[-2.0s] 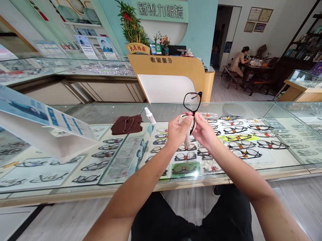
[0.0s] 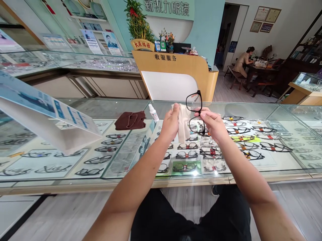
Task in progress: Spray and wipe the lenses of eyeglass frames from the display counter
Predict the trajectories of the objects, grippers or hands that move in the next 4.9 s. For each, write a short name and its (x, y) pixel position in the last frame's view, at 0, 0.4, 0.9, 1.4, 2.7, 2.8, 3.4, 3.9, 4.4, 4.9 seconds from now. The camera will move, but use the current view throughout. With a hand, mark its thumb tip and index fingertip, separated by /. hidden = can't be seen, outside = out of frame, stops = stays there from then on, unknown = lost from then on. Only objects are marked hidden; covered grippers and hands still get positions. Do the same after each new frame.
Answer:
black-framed eyeglasses: (196, 114) (192, 120) (193, 120) (190, 120) (189, 124) (189, 124) (194, 119) (190, 124) (195, 118) (217, 72)
beige cleaning cloth: (183, 123) (179, 122) (182, 120) (183, 116) (183, 120) (183, 120) (186, 114) (182, 117) (181, 120) (156, 61)
left hand: (178, 101)/(183, 112) (177, 98)/(183, 111) (188, 108)/(191, 112) (195, 113)/(187, 115) (191, 107)/(186, 116) (189, 105)/(185, 117) (193, 111)/(194, 107) (195, 111)/(188, 113) (173, 97)/(179, 109) (177, 59)/(168, 62)
right hand: (200, 113)/(195, 116) (192, 119)/(189, 122) (194, 119)/(194, 123) (191, 121)/(191, 125) (189, 125)/(188, 128) (189, 125)/(189, 128) (196, 117)/(197, 121) (190, 123)/(189, 128) (197, 116)/(196, 121) (224, 68)/(217, 85)

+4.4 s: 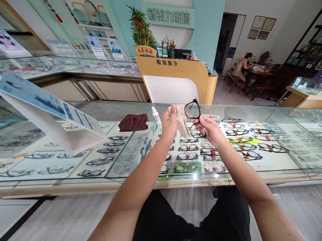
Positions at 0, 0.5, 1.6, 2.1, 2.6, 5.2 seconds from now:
black-framed eyeglasses: (195, 120) (216, 78) (207, 70) (203, 64) (201, 66) (205, 61)
beige cleaning cloth: (182, 122) (162, 69) (168, 83) (166, 79) (169, 82) hidden
left hand: (175, 100)/(180, 111) (181, 67)/(172, 70) (199, 90)/(179, 52) (195, 79)/(175, 51) (196, 78)/(173, 52) unknown
right hand: (198, 117)/(197, 123) (221, 75)/(215, 89) (229, 81)/(229, 63) (218, 80)/(229, 55) (218, 82)/(223, 60) (222, 77)/(235, 45)

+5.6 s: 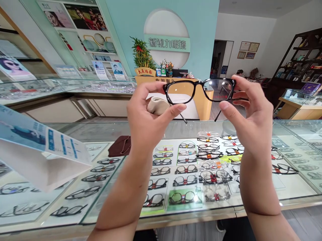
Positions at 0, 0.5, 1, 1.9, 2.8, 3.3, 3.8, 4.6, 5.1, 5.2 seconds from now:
black-framed eyeglasses: (200, 90) (197, 95) (197, 93) (197, 93) (198, 92) (199, 88) (191, 88) (196, 94) (200, 96) (200, 96)
beige cleaning cloth: (158, 106) (166, 112) (167, 112) (167, 112) (165, 109) (163, 105) (164, 105) (173, 115) stops
left hand: (187, 105)/(167, 85) (195, 111)/(167, 84) (197, 109)/(165, 79) (197, 110)/(168, 78) (188, 107)/(169, 79) (182, 105)/(167, 78) (181, 102)/(157, 72) (194, 107)/(154, 76) (195, 108)/(160, 76) (196, 109)/(160, 77)
right hand: (220, 102)/(226, 73) (220, 106)/(215, 85) (219, 105)/(218, 83) (218, 106)/(215, 85) (218, 105)/(219, 87) (212, 103)/(226, 70) (203, 110)/(217, 69) (235, 88)/(224, 77) (237, 87)/(226, 82) (236, 87)/(226, 82)

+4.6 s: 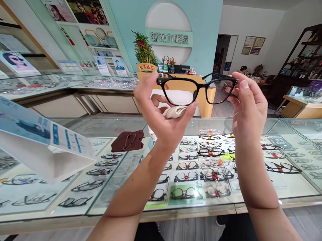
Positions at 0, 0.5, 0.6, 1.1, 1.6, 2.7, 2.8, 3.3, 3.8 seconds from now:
black-framed eyeglasses: (199, 90) (203, 92) (202, 92) (203, 94) (203, 94) (199, 90) (209, 96) (210, 108) (198, 126)
beige cleaning cloth: (175, 112) (177, 111) (177, 111) (177, 115) (176, 115) (177, 122) (179, 125) (181, 132) (182, 144)
left hand: (196, 104)/(156, 71) (197, 104)/(162, 71) (198, 106)/(162, 71) (201, 110)/(167, 75) (202, 109)/(161, 75) (187, 88)/(178, 88) (190, 88)/(189, 96) (200, 97)/(198, 111) (203, 95)/(204, 116)
right hand: (240, 84)/(228, 73) (242, 83)/(230, 78) (241, 83)/(230, 78) (236, 84)/(221, 82) (242, 79)/(231, 81) (219, 95)/(212, 81) (205, 110)/(202, 85) (200, 115)/(196, 98) (210, 121)/(199, 120)

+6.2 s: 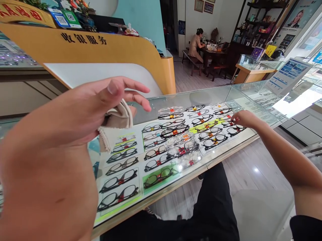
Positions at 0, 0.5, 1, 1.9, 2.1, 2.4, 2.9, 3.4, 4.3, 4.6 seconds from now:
beige cleaning cloth: hidden hidden hidden hidden hidden hidden hidden (87, 152) (88, 162) (97, 151)
dark tortoiseshell eyeglasses: (231, 121) (205, 102) (137, 103) (147, 118) (148, 121) (157, 123) (155, 106) (163, 98) (165, 95) (166, 95)
right hand: (235, 122)/(231, 120) (207, 101)/(202, 98) (154, 112)/(128, 108) (142, 122)/(149, 123) (147, 121)/(153, 123) (156, 125)/(163, 124) (158, 105)/(165, 110) (167, 94)/(169, 99) (171, 90)/(175, 97) (171, 90)/(175, 97)

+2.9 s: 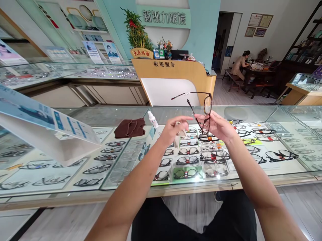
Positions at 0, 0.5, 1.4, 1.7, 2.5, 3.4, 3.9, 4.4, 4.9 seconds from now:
beige cleaning cloth: (179, 132) (185, 131) (176, 137) (181, 133) (182, 139) (175, 150) stops
dark tortoiseshell eyeglasses: (205, 114) (213, 108) (216, 106) (216, 106) (219, 105) (218, 105) (218, 106) (219, 108) (205, 115)
small white spray bottle: (153, 120) (153, 120) (153, 120) (153, 120) (153, 120) (153, 120) (153, 120) (151, 117) (161, 118)
left hand: (189, 123)/(192, 122) (193, 128)/(194, 125) (185, 122)/(181, 120) (188, 119)/(183, 121) (183, 118)/(181, 124) (182, 135)/(182, 136) (180, 130)/(180, 132) (160, 118)/(153, 114) (155, 101)/(168, 121)
right hand: (208, 113)/(210, 118) (216, 107)/(214, 110) (218, 103)/(219, 109) (218, 104)/(219, 109) (222, 102)/(222, 107) (220, 103)/(221, 107) (220, 102)/(220, 107) (223, 105)/(220, 109) (207, 115)/(208, 118)

